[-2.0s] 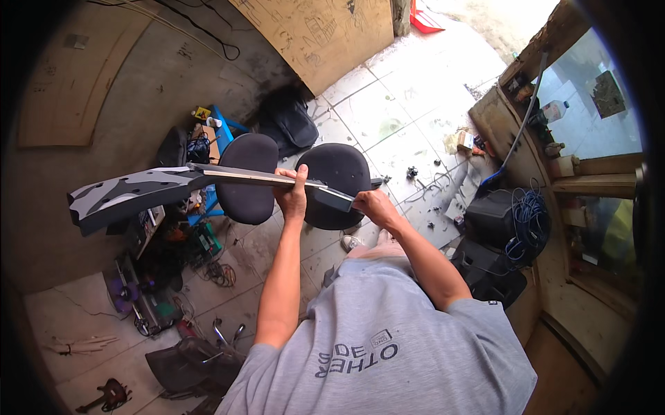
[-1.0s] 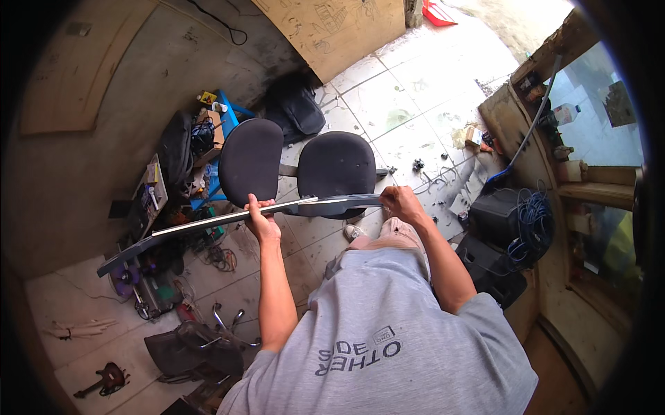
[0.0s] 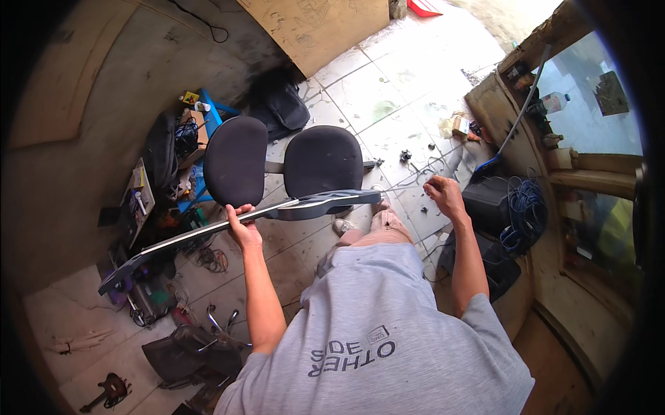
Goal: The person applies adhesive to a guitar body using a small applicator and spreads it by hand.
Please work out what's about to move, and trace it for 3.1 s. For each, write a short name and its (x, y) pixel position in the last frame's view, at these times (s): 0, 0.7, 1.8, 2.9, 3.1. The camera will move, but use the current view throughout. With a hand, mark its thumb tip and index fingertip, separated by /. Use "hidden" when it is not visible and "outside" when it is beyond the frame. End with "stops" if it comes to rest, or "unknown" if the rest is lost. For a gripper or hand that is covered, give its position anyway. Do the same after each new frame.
gray camouflage guitar: (281, 209) (277, 210) (274, 208) (231, 251) (231, 253)
thin strip of masking tape: (405, 187) (425, 185) (429, 198) (469, 166) (492, 162)
left hand: (225, 207)/(237, 209) (220, 209)/(233, 211) (186, 229)/(209, 217) (120, 307)/(144, 283) (121, 309)/(147, 284)
right hand: (425, 186)/(426, 186) (461, 180)/(462, 183) (469, 186)/(469, 189) (517, 153)/(516, 154) (533, 150)/(531, 151)

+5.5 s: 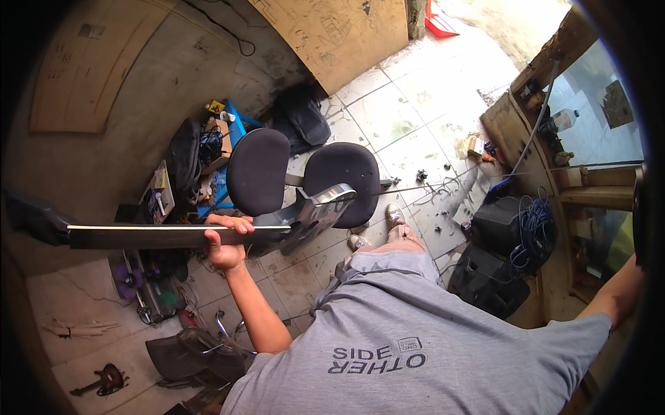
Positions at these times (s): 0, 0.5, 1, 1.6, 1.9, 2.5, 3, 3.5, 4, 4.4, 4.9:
gray camouflage guitar: (275, 231) (277, 230) (278, 227) (282, 229) (285, 229) (285, 227) (287, 228) (270, 239) (263, 244) (262, 241) (264, 236)
thin strip of masking tape: hidden hidden hidden (333, 190) (331, 195) (341, 199) (455, 160) hidden hidden hidden hidden
left hand: (203, 237)/(228, 225) (213, 230)/(235, 221) (230, 223)/(248, 216) (224, 244)/(250, 224) (240, 232)/(261, 218) (234, 239)/(257, 220) (217, 253)/(250, 229) (190, 289)/(226, 260) (183, 302)/(223, 271) (177, 300)/(215, 266) (175, 289)/(212, 255)

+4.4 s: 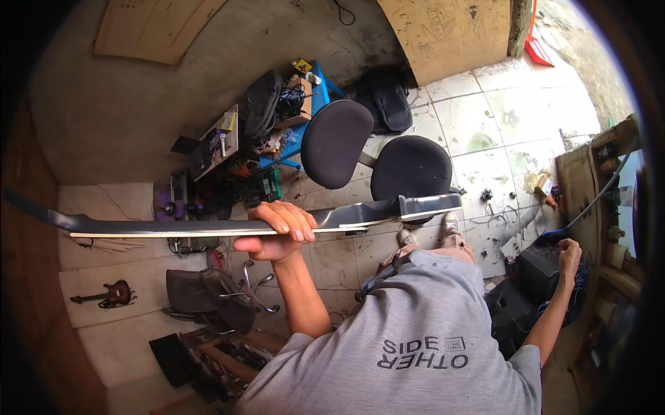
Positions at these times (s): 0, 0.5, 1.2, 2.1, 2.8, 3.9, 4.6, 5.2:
gray camouflage guitar: (338, 219) (340, 212) (352, 213) (377, 208) (391, 181) (401, 169) (350, 155) (326, 141)
left hand: (230, 252)/(281, 229) (230, 240)/(279, 216) (235, 231)/(285, 207) (286, 205)/(324, 184) (331, 167)/(350, 166) (367, 153)/(376, 156) (316, 127)/(319, 128) (296, 118)/(298, 123)
right hand: (561, 244)/(561, 244) (561, 241)/(563, 245) (571, 239)/(572, 238) (567, 228)/(567, 222) (561, 232)/(559, 226) (549, 220)/(550, 219) (563, 241)/(564, 239) (540, 299)/(538, 299)

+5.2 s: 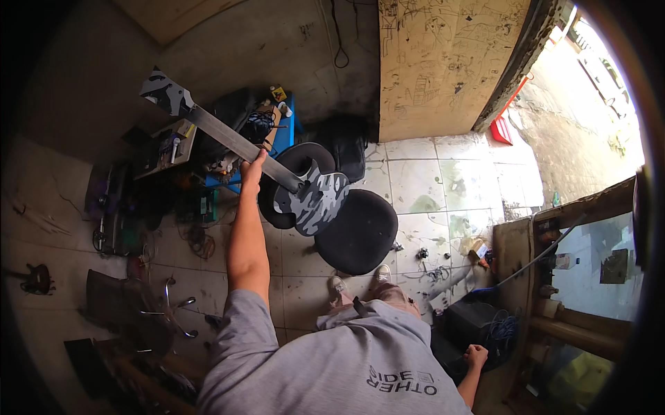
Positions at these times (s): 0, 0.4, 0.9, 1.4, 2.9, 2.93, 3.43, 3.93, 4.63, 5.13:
left hand: (263, 149)/(261, 153) (263, 171)/(259, 173) (290, 347)/(287, 352) (299, 356)/(298, 355) (256, 387)/(265, 385) (254, 387)/(263, 385) (190, 389)/(197, 387) (214, 387)/(217, 385) (188, 370)/(196, 368) (182, 362)/(187, 356)
right hand: (470, 345)/(469, 345) (464, 345)/(463, 351) (446, 280)/(447, 277) (411, 266)/(412, 267) (163, 320)/(164, 318) (161, 318)/(163, 316) (143, 346)/(146, 342) (132, 374)/(132, 373) (139, 377)/(139, 377) (151, 389)/(151, 390)

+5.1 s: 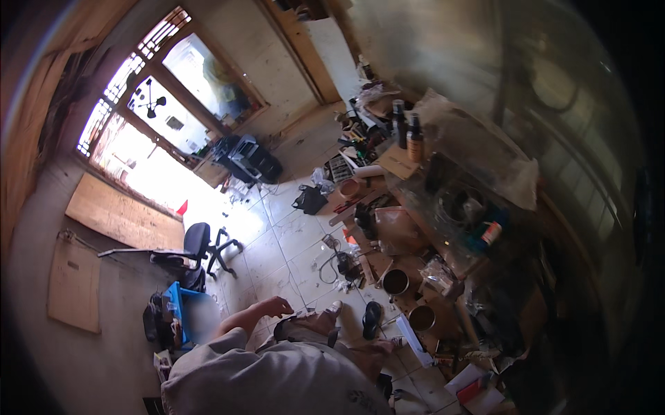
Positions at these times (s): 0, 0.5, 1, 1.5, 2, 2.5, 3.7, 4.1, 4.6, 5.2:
gray camouflage guitar: (161, 253) (161, 253) (161, 253) (161, 253) (161, 253) (162, 250) (147, 178) (155, 186) (146, 197) (143, 200)
small metal blade applicator: hidden hidden hidden (325, 225) (253, 176) (258, 189) (197, 178) (204, 189) (184, 194) (169, 203)
left hand: (293, 313)/(290, 313) (283, 304)/(283, 308) (232, 295)/(237, 299) (171, 282)/(178, 288) (144, 263)/(149, 274) (142, 251)/(147, 250) (124, 179)/(130, 180) (135, 186)/(140, 186) (129, 195)/(134, 194) (126, 197)/(132, 195)
right hand: (488, 372)/(495, 370) (362, 328)/(365, 325) (364, 285)/(366, 285) (324, 230)/(325, 230) (253, 179)/(255, 177) (257, 192)/(259, 190) (197, 179)/(198, 180) (204, 191)/(205, 190) (184, 193)/(185, 195) (170, 203)/(169, 203)

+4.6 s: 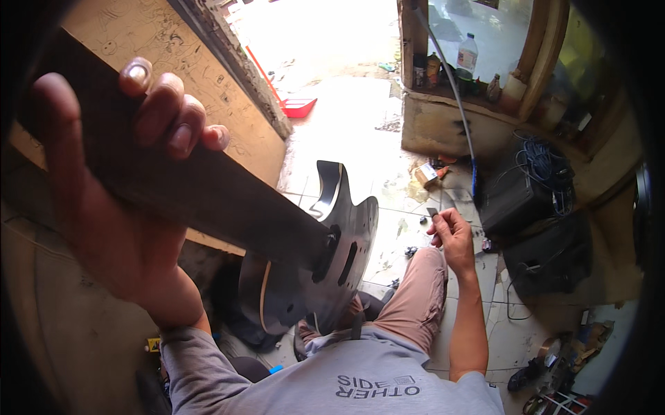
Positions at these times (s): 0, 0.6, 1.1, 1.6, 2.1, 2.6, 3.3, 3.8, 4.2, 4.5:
gray camouflage guitar: (310, 247) (224, 245) (242, 211) (243, 230) (263, 216) (271, 215) (274, 217) (274, 218) (272, 219) (271, 224)
small metal blade applicator: (433, 214) (365, 216) (344, 197) (329, 209) (312, 195) (312, 190) (313, 193) (313, 193) (312, 191) (310, 188)
left hand: (57, 91)/(129, 85) (44, 98)/(126, 80) (91, 86)/(163, 65) (145, 36)/(201, 45) (209, 58)/(246, 69) (224, 51)/(261, 64) (225, 50)/(269, 64) (222, 49)/(263, 80) (220, 49)/(256, 90) (209, 58)/(261, 66)
right hand: (435, 216)/(433, 222) (373, 224)/(367, 216) (342, 202)/(338, 196) (323, 213)/(317, 208) (309, 199)/(308, 197) (308, 194)/(307, 192) (310, 195)/(310, 193) (311, 195)/(310, 193) (309, 194)/(310, 192) (308, 187)/(313, 193)

